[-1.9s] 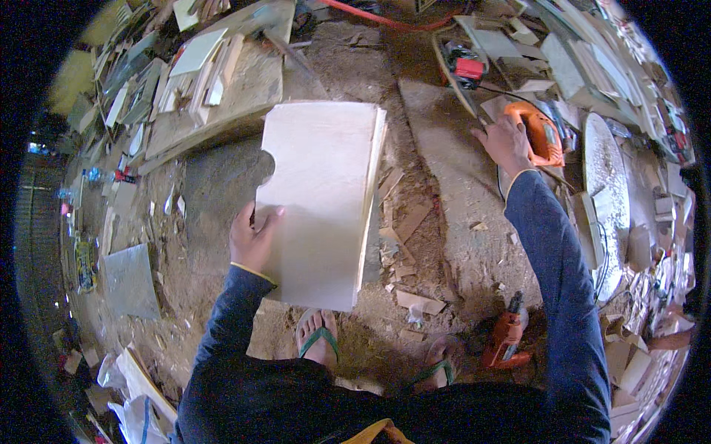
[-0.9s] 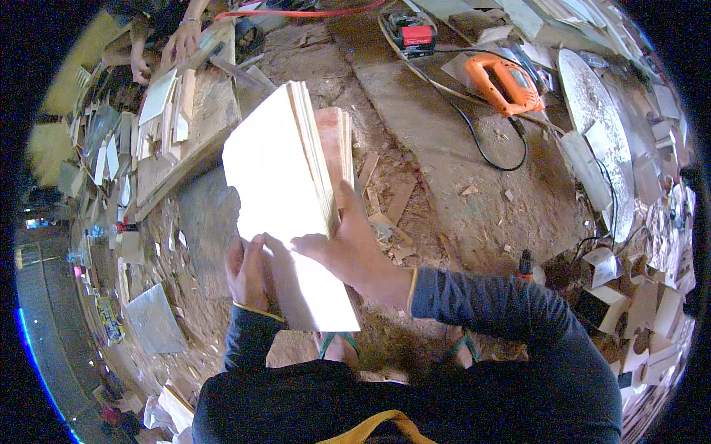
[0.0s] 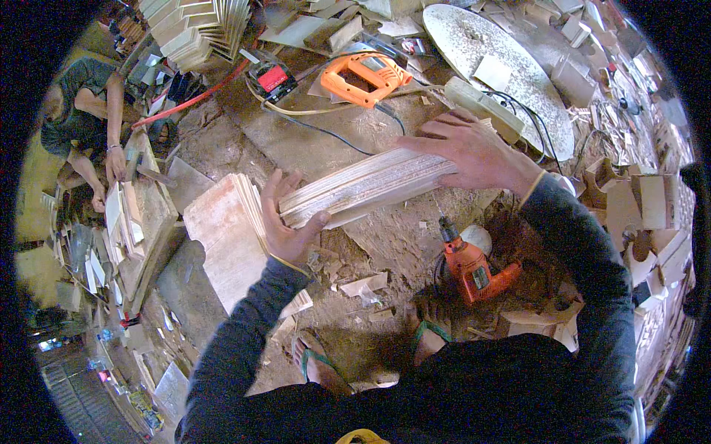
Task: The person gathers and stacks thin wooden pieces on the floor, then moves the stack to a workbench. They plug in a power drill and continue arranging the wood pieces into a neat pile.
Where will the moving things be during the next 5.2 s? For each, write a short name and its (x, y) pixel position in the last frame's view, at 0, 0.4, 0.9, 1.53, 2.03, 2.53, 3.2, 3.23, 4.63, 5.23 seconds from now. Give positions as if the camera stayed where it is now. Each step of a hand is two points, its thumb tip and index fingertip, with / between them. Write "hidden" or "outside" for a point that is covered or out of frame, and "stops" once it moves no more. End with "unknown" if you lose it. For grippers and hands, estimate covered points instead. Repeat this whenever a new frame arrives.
stack of notched plywood sheets: (367, 186) (390, 171) (389, 179) (276, 179) (248, 283) (247, 291) (231, 294) (231, 291) (438, 178) (439, 178)
left hand: (329, 213)/(284, 173) (307, 216)/(282, 180) (335, 232)/(275, 187) (199, 222)/(189, 226) (188, 284)/(188, 285) (180, 298)/(180, 297) (148, 308)/(146, 308) (144, 307)/(141, 307) (385, 218)/(324, 198) (351, 247)/(328, 192)
right hand: (443, 183)/(404, 140) (466, 168)/(503, 104) (466, 175)/(485, 128) (390, 111)/(394, 86) (303, 278)/(297, 226) (309, 290)/(304, 236) (293, 286)/(293, 218) (294, 284)/(295, 216) (522, 154)/(532, 127) (557, 150)/(536, 131)

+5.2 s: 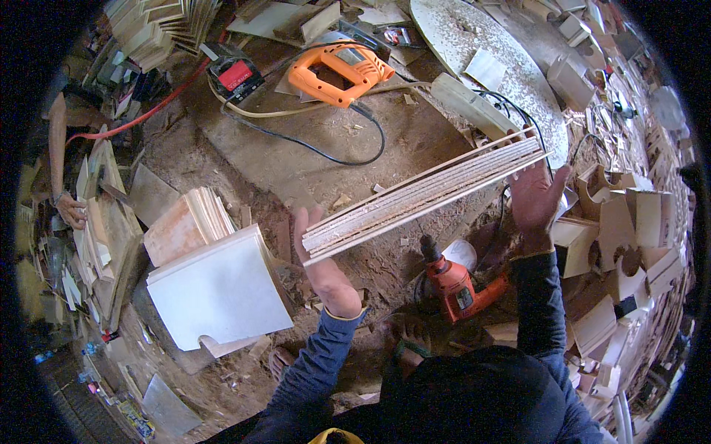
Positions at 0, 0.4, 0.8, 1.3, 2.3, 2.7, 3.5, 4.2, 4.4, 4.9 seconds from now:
stack of notched plywood sheets: (422, 195) (419, 192) (417, 189) (411, 186) (424, 194) (411, 174) (375, 177) (378, 187) (380, 184) (378, 189)
orange-red power drill: (453, 286) (453, 286) (453, 286) (453, 286) (453, 286) (453, 286) (453, 286) (453, 286) (453, 286) (471, 303)
left hand: (321, 288)/(295, 212) (281, 265)/(302, 206) (291, 253)/(300, 199) (283, 260)/(298, 194) (353, 240)/(336, 216) (339, 228)/(304, 212) (312, 244)/(325, 236) (309, 222)/(309, 219) (309, 218)/(307, 223) (314, 221)/(305, 230)
right hand: (555, 163)/(531, 138) (548, 156)/(532, 135) (536, 146)/(527, 135) (538, 150)/(527, 130) (504, 170)/(512, 141) (497, 147)/(502, 122) (446, 108)/(452, 105) (462, 150)/(473, 130) (459, 271)/(476, 246) (462, 317)/(487, 291)

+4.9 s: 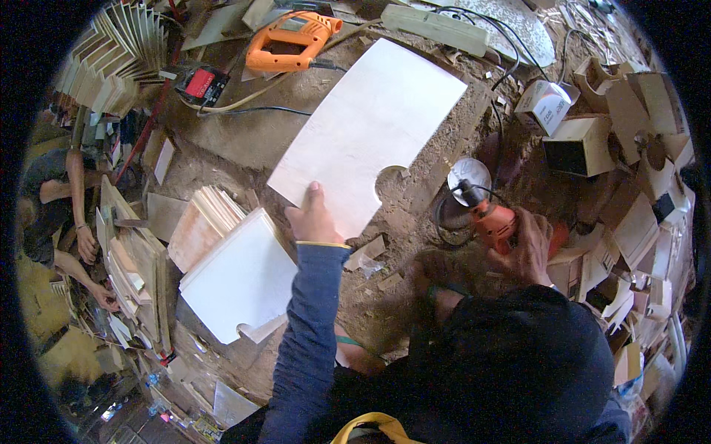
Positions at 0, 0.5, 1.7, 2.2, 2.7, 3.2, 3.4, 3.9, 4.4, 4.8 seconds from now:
stack of notched plywood sheets: (367, 133) (376, 149) (391, 146) (396, 141) stops
orange-red power drill: (497, 224) (492, 174) (499, 169) (540, 184) (453, 237) (445, 227) (442, 224) (436, 229) (430, 222) (377, 235)
left hand: (313, 182)/(310, 194) (337, 213)/(344, 218) (367, 144)/(323, 145) (378, 138)/(332, 135) (386, 137)/(344, 116) stops
right hand: (493, 243)/(511, 209) (477, 188)/(507, 162) (500, 219)/(520, 167) (569, 231)/(574, 178) (539, 311)/(520, 225) (532, 301)/(523, 207) (522, 300)/(526, 200) (513, 302)/(522, 201) (507, 297)/(513, 196) (480, 301)/(458, 206)

